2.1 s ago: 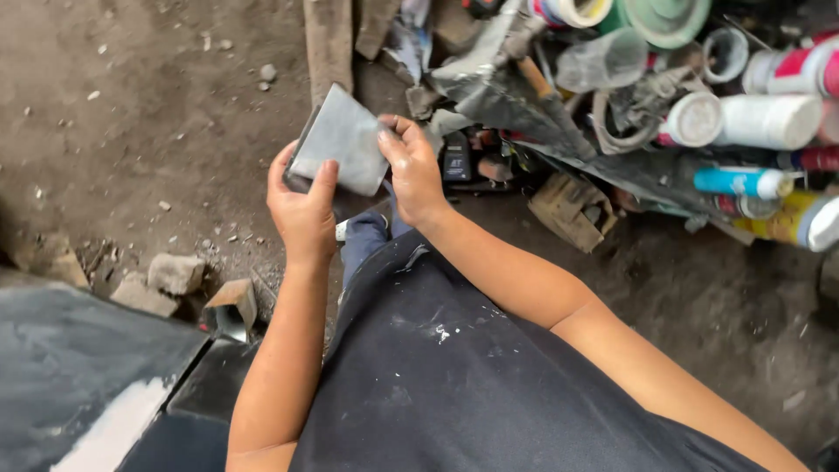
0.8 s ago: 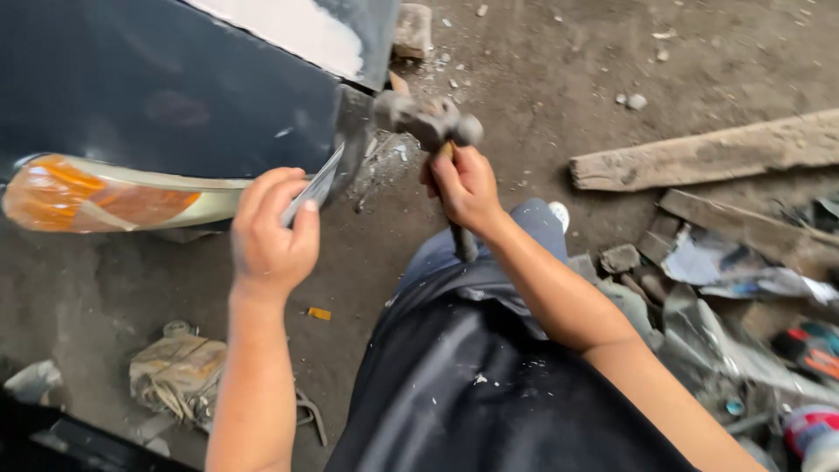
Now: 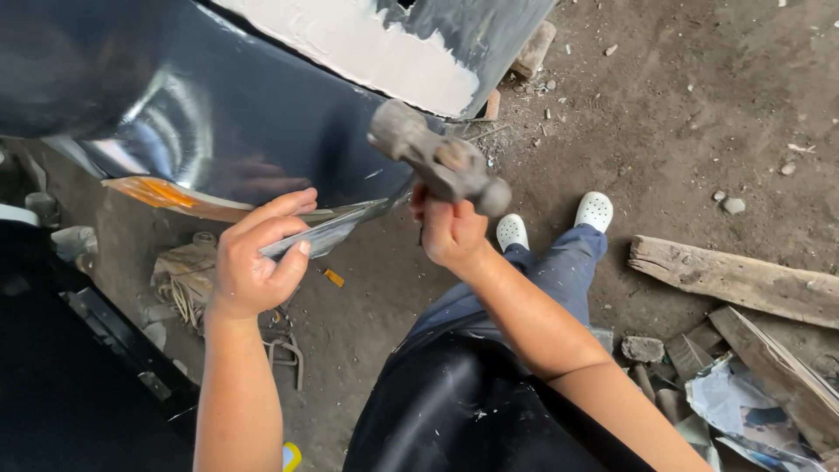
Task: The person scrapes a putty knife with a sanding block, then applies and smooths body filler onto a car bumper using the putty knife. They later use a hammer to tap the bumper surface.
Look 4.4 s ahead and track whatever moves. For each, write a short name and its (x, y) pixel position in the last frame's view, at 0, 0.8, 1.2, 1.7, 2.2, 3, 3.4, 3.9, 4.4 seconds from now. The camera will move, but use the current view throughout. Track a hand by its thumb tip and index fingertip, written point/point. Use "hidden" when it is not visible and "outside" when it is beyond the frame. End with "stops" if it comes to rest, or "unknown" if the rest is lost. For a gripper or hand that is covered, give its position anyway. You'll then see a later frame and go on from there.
ball-peen hammer: (440, 173) (449, 169) (464, 171) (467, 176) (474, 170) (471, 166) (496, 184) (503, 181) (505, 178)
right hand: (432, 188)/(415, 182) (447, 194)/(433, 179) (446, 191)/(433, 184) (449, 198)/(434, 191) (456, 187)/(445, 188) (452, 191)/(439, 187) (472, 202)/(458, 199) (481, 193)/(467, 195) (484, 187)/(465, 195)

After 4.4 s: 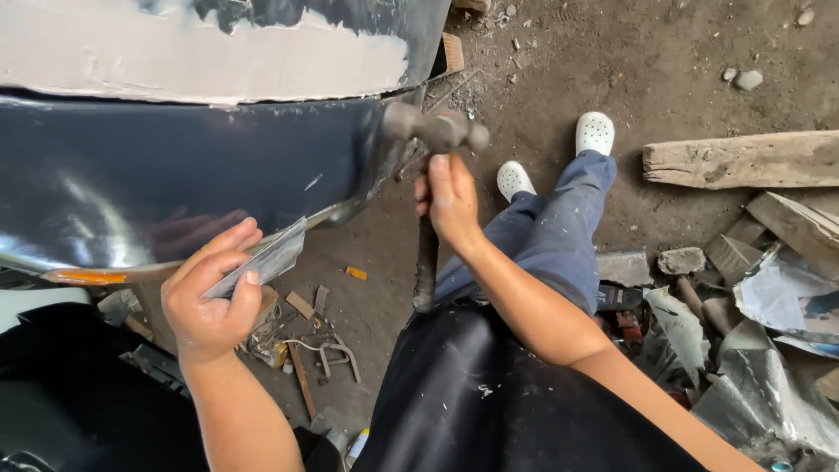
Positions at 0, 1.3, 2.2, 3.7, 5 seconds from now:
flat metal putty scraper blades: (264, 261) (270, 261) (266, 259) (265, 262) (306, 264)
ball-peen hammer: (438, 147) (395, 178) (387, 157) (443, 142) (529, 178)
left hand: (247, 269)/(245, 256) (251, 274)/(248, 260) (249, 269)/(246, 258) (250, 269)/(247, 257) (289, 273)/(289, 260)
right hand: (437, 156)/(423, 169) (391, 207)/(371, 192) (383, 176)/(377, 179) (430, 149)/(418, 163) (516, 171)/(515, 180)

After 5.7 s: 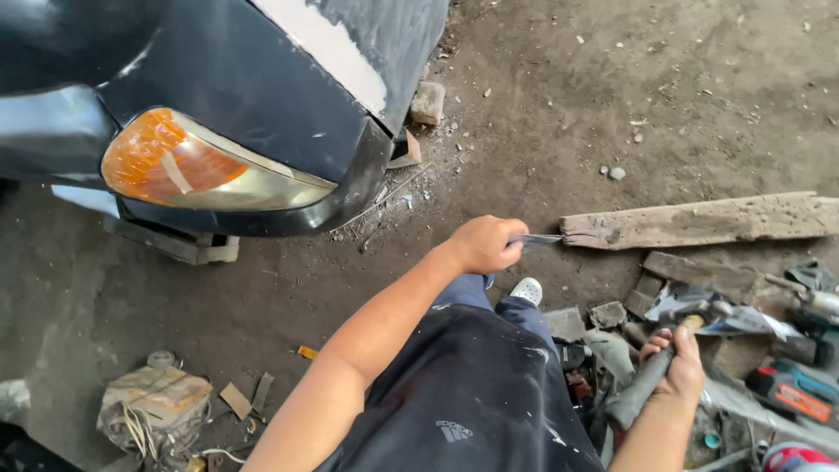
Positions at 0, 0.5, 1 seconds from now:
flat metal putty scraper blades: (535, 240) (597, 295) (617, 336)
ball-peen hammer: (675, 341) (724, 425) (712, 446)
left hand: (517, 245)/(522, 237) (576, 301)/(587, 290) (615, 330)/(624, 322)
right hand: (683, 325)/(676, 328) (698, 415)/(735, 412) (697, 434)/(742, 448)

